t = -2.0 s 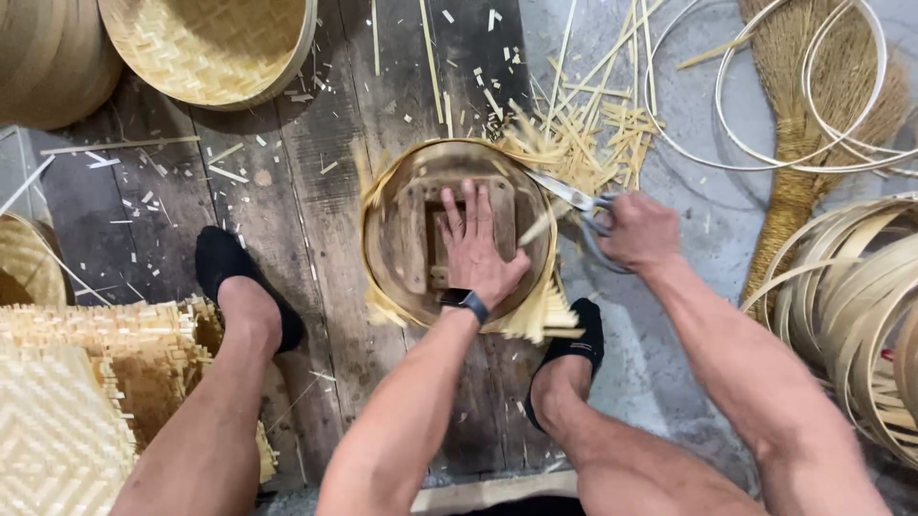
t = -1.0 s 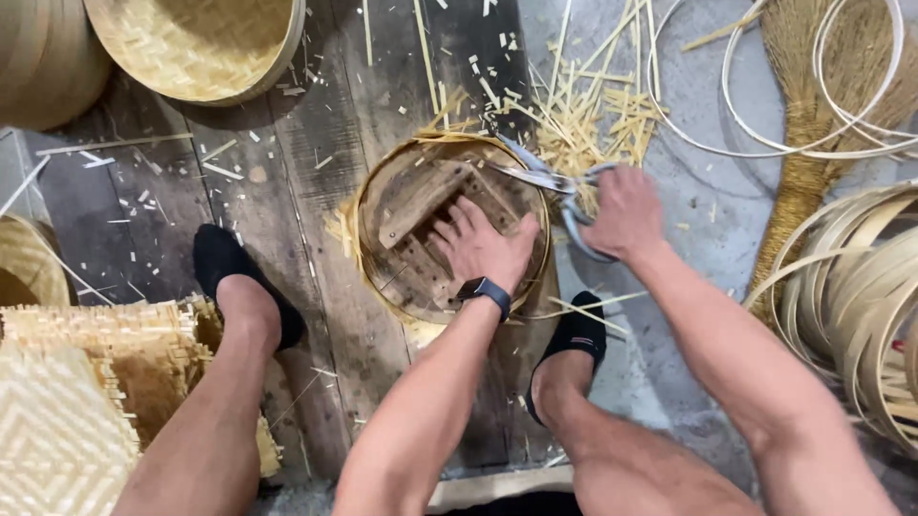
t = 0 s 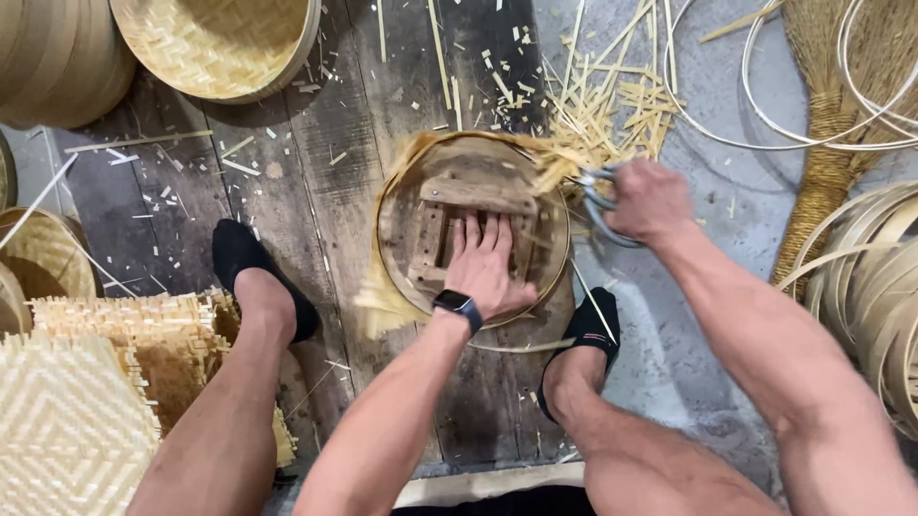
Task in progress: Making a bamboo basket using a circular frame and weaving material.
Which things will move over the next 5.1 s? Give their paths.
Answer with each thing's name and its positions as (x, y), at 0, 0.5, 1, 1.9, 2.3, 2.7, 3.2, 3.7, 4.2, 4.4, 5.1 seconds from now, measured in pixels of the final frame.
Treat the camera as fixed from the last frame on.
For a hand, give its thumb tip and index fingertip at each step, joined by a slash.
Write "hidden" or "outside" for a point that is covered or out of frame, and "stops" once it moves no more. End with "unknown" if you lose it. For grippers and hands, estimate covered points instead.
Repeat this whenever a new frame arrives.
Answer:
metal scissors: (591, 186) (601, 180) (616, 194) (628, 204) (606, 189) (619, 208) (606, 192) (592, 175) (583, 170) (629, 172) (656, 191)
round wooden mold with feet: (473, 229) (476, 228) (475, 219) (487, 214) (487, 222) (478, 225) (484, 224) (489, 226) (484, 232) (485, 233) (491, 236)
round woven bamboo tray: (473, 229) (476, 227) (476, 218) (488, 214) (488, 222) (480, 224) (485, 223) (491, 226) (486, 231) stops
left hand: (532, 287)/(497, 214) (503, 312)/(506, 229) (534, 264)/(490, 188) (531, 277)/(519, 192) (507, 297)/(530, 216) (539, 253)/(488, 198) (536, 279)/(503, 205) (515, 299)/(514, 216) (481, 310)/(512, 234) (491, 299)/(511, 237) (542, 150)/(529, 146)
right hand: (607, 191)/(628, 178) (613, 196)/(634, 183) (627, 212)/(645, 201) (625, 204)/(647, 194) (607, 202)/(629, 176) (623, 205)/(639, 182) (618, 196)/(640, 184) (598, 193)/(631, 165) (601, 196)/(626, 173) (630, 193)/(653, 192) (577, 235)/(580, 239)

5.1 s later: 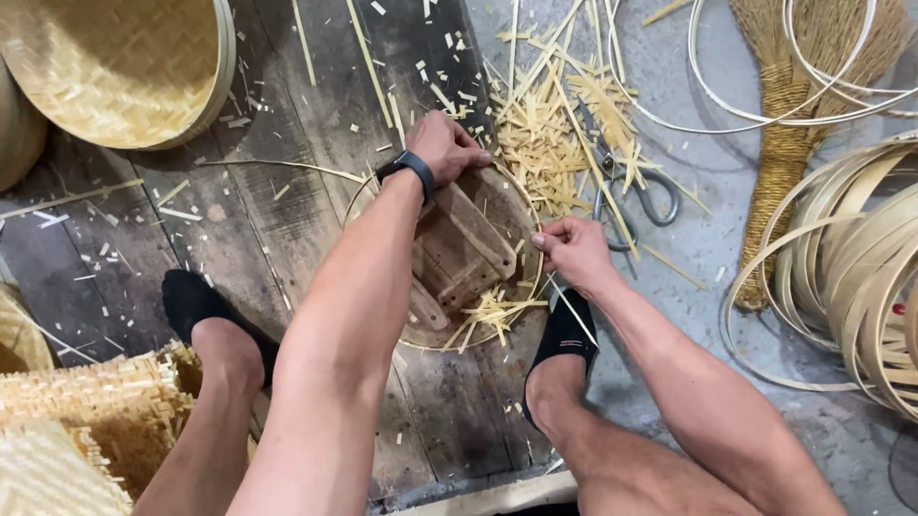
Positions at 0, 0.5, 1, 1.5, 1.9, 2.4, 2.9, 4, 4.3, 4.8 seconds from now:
round wooden mold with feet: (448, 251) (440, 254) (439, 223) (411, 228) (525, 214) (466, 234) hidden (476, 245) (470, 240) (424, 226)
round woven bamboo tray: (445, 251) (430, 265) (428, 239) (370, 280) (160, 299) (277, 234) (396, 225) (5, 50) outside outside
square woven bamboo mat: (50, 473) (50, 473) (50, 473) (50, 473) (50, 473) (50, 473) (50, 473) (50, 473) (50, 473) outside
left hand: (485, 159)/(473, 156) (344, 242)/(339, 241) (431, 316)/(428, 313) (364, 306)/(366, 292) (145, 247)/(144, 219) (137, 168)/(178, 171) (476, 306)/(475, 257) (207, 117)/(193, 97) (142, 274)/(60, 221) (118, 497)/(19, 506)
right hand: (535, 238)/(540, 241) (525, 295)/(531, 289) (417, 290)/(421, 242) (382, 269)/(382, 231) (484, 198)/(452, 195) (551, 222)/(505, 205) (546, 279)/(511, 280) (561, 292)/(536, 303) (559, 282)/(526, 295) (492, 288)/(485, 310)

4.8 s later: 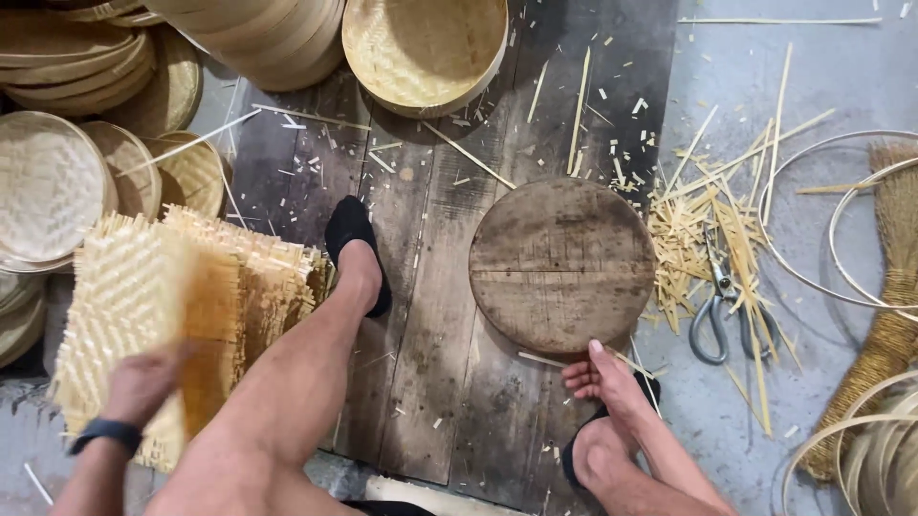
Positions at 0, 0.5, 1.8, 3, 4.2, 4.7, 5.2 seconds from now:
square woven bamboo mat: (151, 330) (548, 192) (579, 251) stops
thin bamboo hoop: (852, 218) (852, 218) (852, 218) (879, 86) (586, 231) (579, 241) (580, 248)
left hand: (240, 344)/(177, 309) (499, 321)/(525, 280) (505, 269)/(501, 264) (633, 210)/(624, 196) (478, 218)/(475, 206) (486, 234)/(481, 226) (489, 242)/(480, 237)
right hand: (596, 342)/(573, 360) (728, 303)/(674, 300) (568, 311)/(580, 266) outside (685, 246)/(692, 230) (679, 258)/(689, 250) (678, 266)/(690, 258)

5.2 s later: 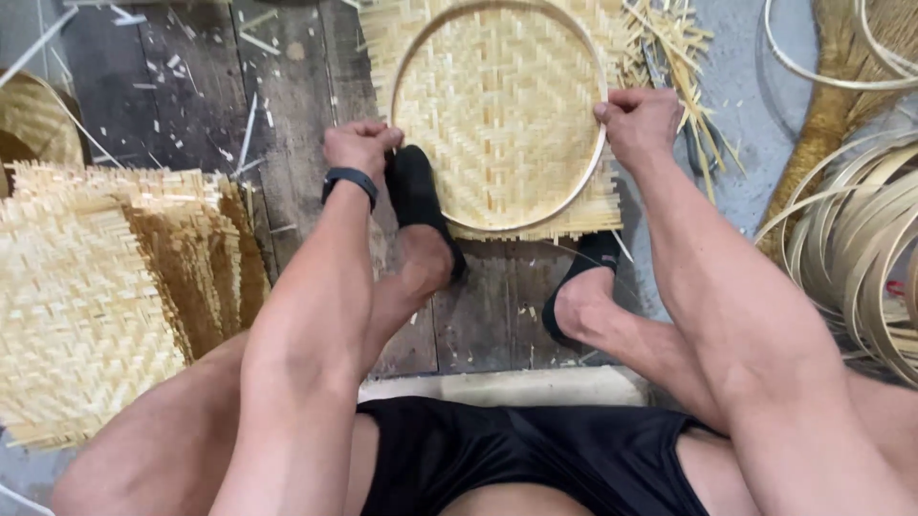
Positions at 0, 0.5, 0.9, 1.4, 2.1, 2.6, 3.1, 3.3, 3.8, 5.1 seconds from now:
square woven bamboo mat: (493, 112) (493, 112) (485, 51) (498, 32) (501, 75) (496, 77) (481, 71) (481, 86) (479, 113) (510, 98)
thin bamboo hoop: (496, 115) (494, 122) (502, 91) (512, 98) (504, 112) (499, 117) (496, 117) (495, 125) (479, 127) (495, 135)
left hand: (394, 131)/(382, 128) (392, 139)/(383, 136) (480, 5)/outside outside outside/(494, 15) outside (386, 40)/(398, 89) (385, 50)/(401, 102) (372, 82)/(385, 108) (475, 49)/(452, 18)
right hand: (600, 105)/(611, 93) (598, 116)/(605, 106) (467, 197)/(478, 123) (499, 79)/(494, 39) outside/(581, 36) outside (394, 16)/(457, 39) (396, 22)/(458, 45) (651, 96)/(660, 115) (552, 72)/(571, 58)

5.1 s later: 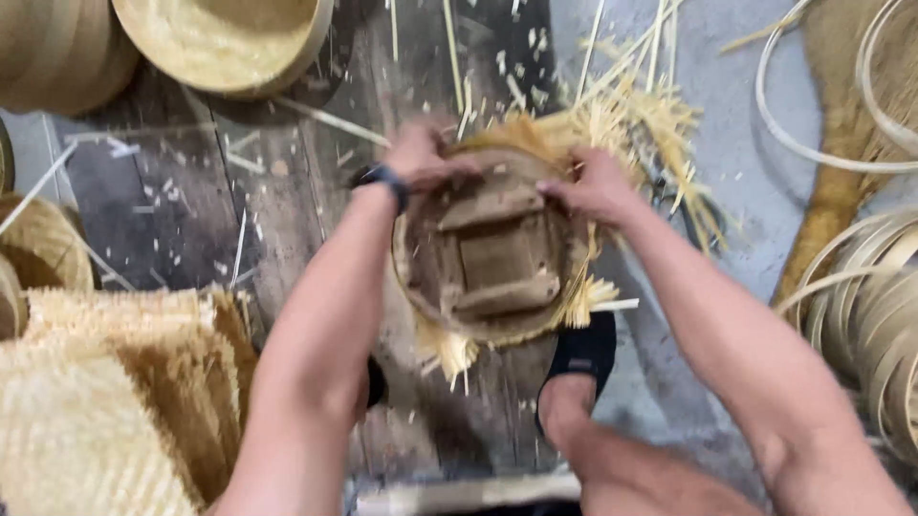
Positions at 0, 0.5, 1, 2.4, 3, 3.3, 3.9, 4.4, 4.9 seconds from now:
metal scissors: (660, 186) (654, 209) (649, 228) (621, 218) (588, 207) (616, 211) (604, 211) (609, 217) (588, 208)
round wooden mold with feet: (492, 247) (497, 262) (486, 266) (481, 244) (476, 251) (464, 246) (469, 246) (472, 251) (468, 258)
square woven bamboo mat: (495, 244) (498, 258) (486, 269) (481, 248) (477, 254) (464, 246) (469, 246) (469, 251) (465, 255)
thin bamboo hoop: (492, 247) (497, 262) (486, 266) (481, 245) (476, 251) (464, 246) (469, 246) (472, 251) (468, 258)
left hand: (462, 177)/(439, 143) (496, 192)/(501, 168) (525, 205)/(418, 241) (531, 278)/(510, 200) (506, 311)/(529, 232) (515, 289)/(493, 221) (530, 284)/(484, 221) (515, 313)/(495, 233) (484, 332)/(500, 252)
right hand: (544, 191)/(564, 170) (537, 204)/(551, 183) (651, 267)/(682, 238) (637, 221)/(649, 215) (595, 222)/(625, 194) (629, 218)/(642, 210) (616, 217)/(629, 204) (607, 216)/(630, 205) (595, 222)/(616, 187)

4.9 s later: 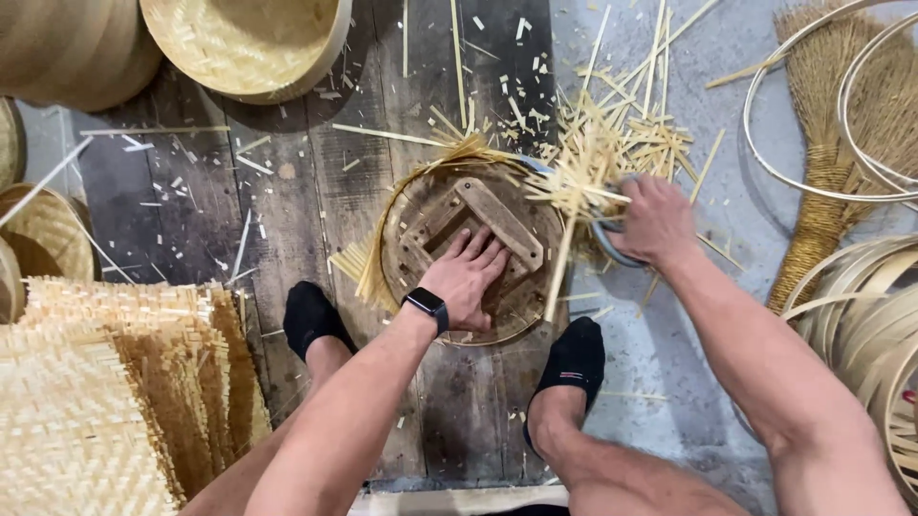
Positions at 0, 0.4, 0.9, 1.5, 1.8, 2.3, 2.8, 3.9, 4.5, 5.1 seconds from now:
metal scissors: (591, 204) (608, 213) (608, 211) (584, 204) (604, 213) (599, 212) (607, 212) (567, 185) (674, 165) (694, 174)
square woven bamboo mat: (469, 247) (463, 242) (467, 236) (468, 240) (466, 235) (467, 237) (469, 234) (472, 247) (475, 247) (489, 243)
left hand: (484, 323)/(503, 245) (508, 278)/(478, 219) (522, 277)/(492, 200) (503, 302)/(513, 222) (512, 286)/(489, 220) (541, 269)/(482, 212) (525, 294)/(494, 221) (472, 337)/(503, 257) (487, 176)/(484, 174) (537, 158)/(518, 157)
right hand: (598, 220)/(619, 186) (614, 219)/(629, 207) (617, 214)/(627, 204) (595, 214)/(618, 181) (618, 223)/(626, 205) (617, 208)/(622, 202) (619, 209)/(630, 201) (586, 210)/(608, 177) (653, 197)/(705, 185) (569, 237)/(577, 241)

